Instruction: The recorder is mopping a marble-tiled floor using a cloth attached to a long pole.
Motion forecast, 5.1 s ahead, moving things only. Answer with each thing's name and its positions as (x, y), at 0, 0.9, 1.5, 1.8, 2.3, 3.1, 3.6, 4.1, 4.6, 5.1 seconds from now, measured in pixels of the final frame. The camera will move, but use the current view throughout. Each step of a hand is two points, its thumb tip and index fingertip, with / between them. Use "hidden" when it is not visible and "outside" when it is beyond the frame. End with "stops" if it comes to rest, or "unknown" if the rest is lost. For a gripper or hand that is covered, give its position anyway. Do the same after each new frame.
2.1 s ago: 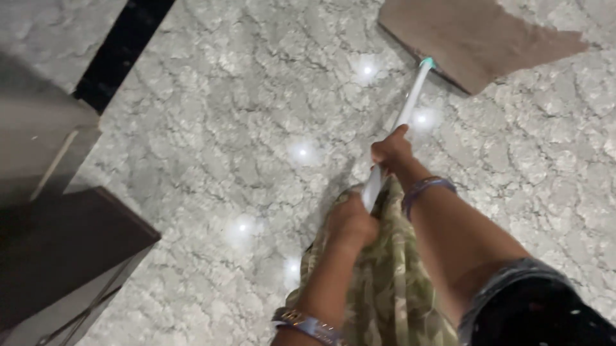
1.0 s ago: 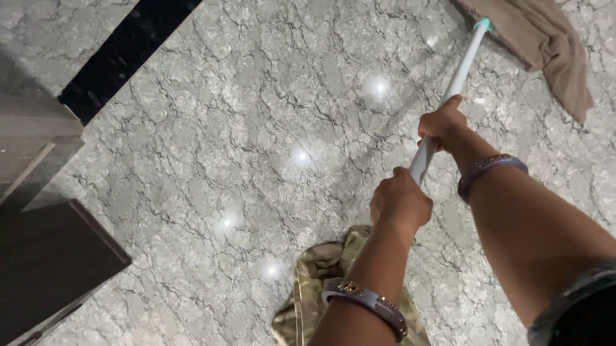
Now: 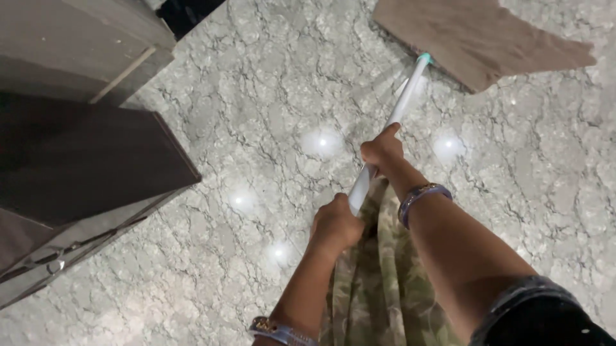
white-handled mop with brown cloth: (404, 98) outside (356, 59) (330, 59) outside outside outside outside outside outside
left hand: (358, 220)/(344, 205) (468, 75)/(438, 74) (355, 176)/(342, 168) (352, 177)/(334, 173) (385, 71)/(368, 71) (360, 91)/(346, 95) (335, 79)/(323, 84) outside outside (309, 30)/(299, 42)
right hand: (368, 154)/(405, 123) (443, 31)/outside (348, 116)/(374, 75) (336, 120)/(353, 76) (361, 30)/outside (340, 55)/(348, 13) (314, 51)/(318, 6) outside outside (290, 15)/outside

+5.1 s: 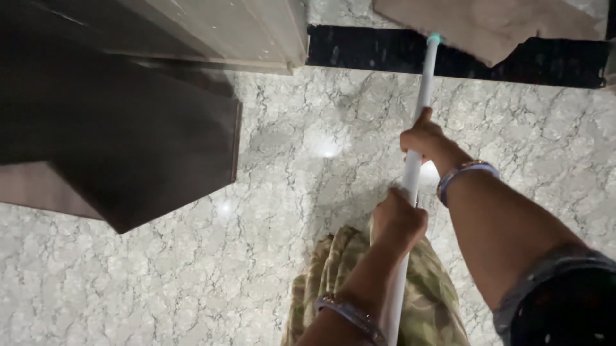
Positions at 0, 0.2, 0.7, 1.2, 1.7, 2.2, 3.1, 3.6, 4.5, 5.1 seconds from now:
white-handled mop with brown cloth: (426, 85) (441, 50) outside outside (475, 21) outside outside outside outside outside
left hand: (417, 212)/(400, 201) (434, 178)/(421, 167) (532, 48)/(502, 51) (519, 80)/(485, 80) (472, 150)/(447, 139) (516, 37)/(487, 39) (505, 49)/(482, 46) (438, 83)/(425, 80) outside (433, 102)/(410, 103)
right hand: (406, 147)/(433, 110) (418, 120)/(446, 78) (494, 8)/outside (478, 38)/outside (447, 99)/(480, 56) (481, 6)/outside (471, 9)/outside (415, 46)/(437, 4) outside (382, 55)/(393, 1)

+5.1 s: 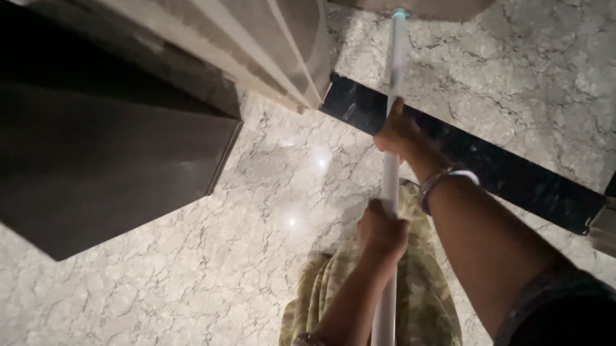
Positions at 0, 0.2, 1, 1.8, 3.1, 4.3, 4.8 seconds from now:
white-handled mop with brown cloth: (397, 71) (385, 73) outside (446, 42) outside (604, 54) (611, 60)
left hand: (404, 221)/(386, 208) (406, 229)/(386, 216) (459, 62)/(438, 62) (470, 194)/(451, 180) (562, 118)/(538, 105) (599, 200)/(558, 181) (590, 207)/(557, 187)
right hand: (381, 143)/(409, 96) (379, 145)/(394, 111) (410, 36)/outside (438, 122)/(460, 68) (510, 58)/(535, 9) (537, 135)/(574, 99) (543, 138)/(583, 104)

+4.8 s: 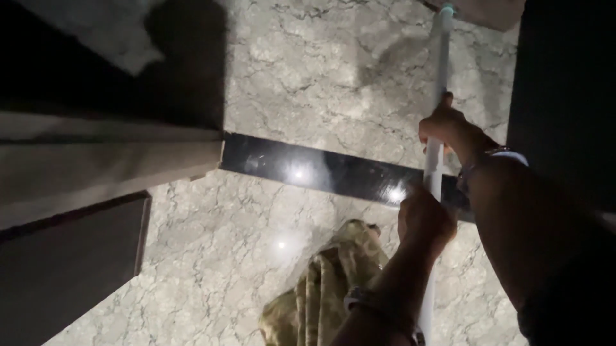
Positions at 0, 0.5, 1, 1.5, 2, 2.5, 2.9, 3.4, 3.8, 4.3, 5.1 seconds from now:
white-handled mop with brown cloth: (443, 65) (381, 180) (396, 183) (415, 138) (375, 219) (305, 276) (318, 245) (321, 224) (304, 277) (276, 335) (358, 248)
left hand: (449, 209)/(424, 193) (352, 304)/(342, 283) (380, 290)/(363, 287) (370, 233)/(364, 233) (357, 334)/(354, 328) outside outside (328, 323)/(321, 321) outside outside outside
right hand: (424, 140)/(451, 100) (353, 235)/(377, 205) (368, 237)/(403, 202) (373, 168)/(417, 153) (358, 249)/(360, 248) (296, 309)/(312, 297) (318, 278)/(332, 265) (315, 271)/(324, 263) (294, 303)/(302, 294) outside (349, 272)/(358, 265)

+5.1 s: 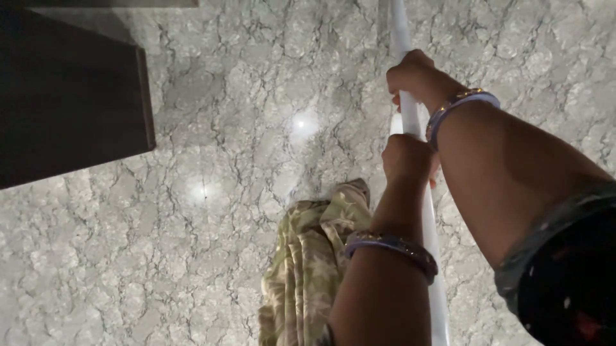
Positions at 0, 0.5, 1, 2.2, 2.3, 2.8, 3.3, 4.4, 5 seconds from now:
white-handled mop with brown cloth: (399, 25) (380, 155) (357, 234) (430, 268) (410, 281) (381, 307) (482, 290) outside outside
left hand: (437, 144)/(418, 153) (359, 281)/(354, 271) outside outside outside outside outside/(404, 341) outside outside
right hand: (389, 86)/(397, 79) (359, 203)/(363, 200) (329, 274)/(343, 268) (386, 281)/(387, 280) (365, 293)/(366, 293) (331, 320)/(334, 318) (435, 296)/(437, 295) outside outside

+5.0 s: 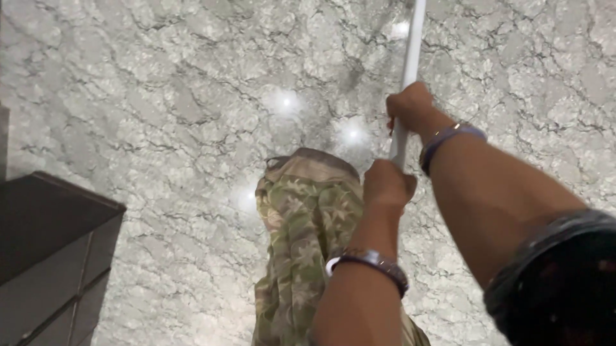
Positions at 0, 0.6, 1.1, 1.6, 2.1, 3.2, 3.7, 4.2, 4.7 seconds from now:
white-handled mop with brown cloth: (415, 46) (387, 111) (323, 240) (342, 176) (355, 94) (229, 259) (220, 147) (213, 159) (220, 272)
left hand: (410, 180)/(395, 179) (377, 235)/(366, 230) outside/(300, 343) (321, 286)/(312, 277) (343, 197)/(336, 190) outside (268, 255)/(272, 254) (264, 267)/(268, 261) outside
right hand: (392, 104)/(400, 106) (368, 158)/(374, 156) (306, 275)/(312, 275) (321, 216)/(326, 217) (337, 144)/(341, 145) (242, 285)/(250, 283) (248, 184)/(255, 171) (252, 184)/(258, 177) (250, 295)/(255, 289)

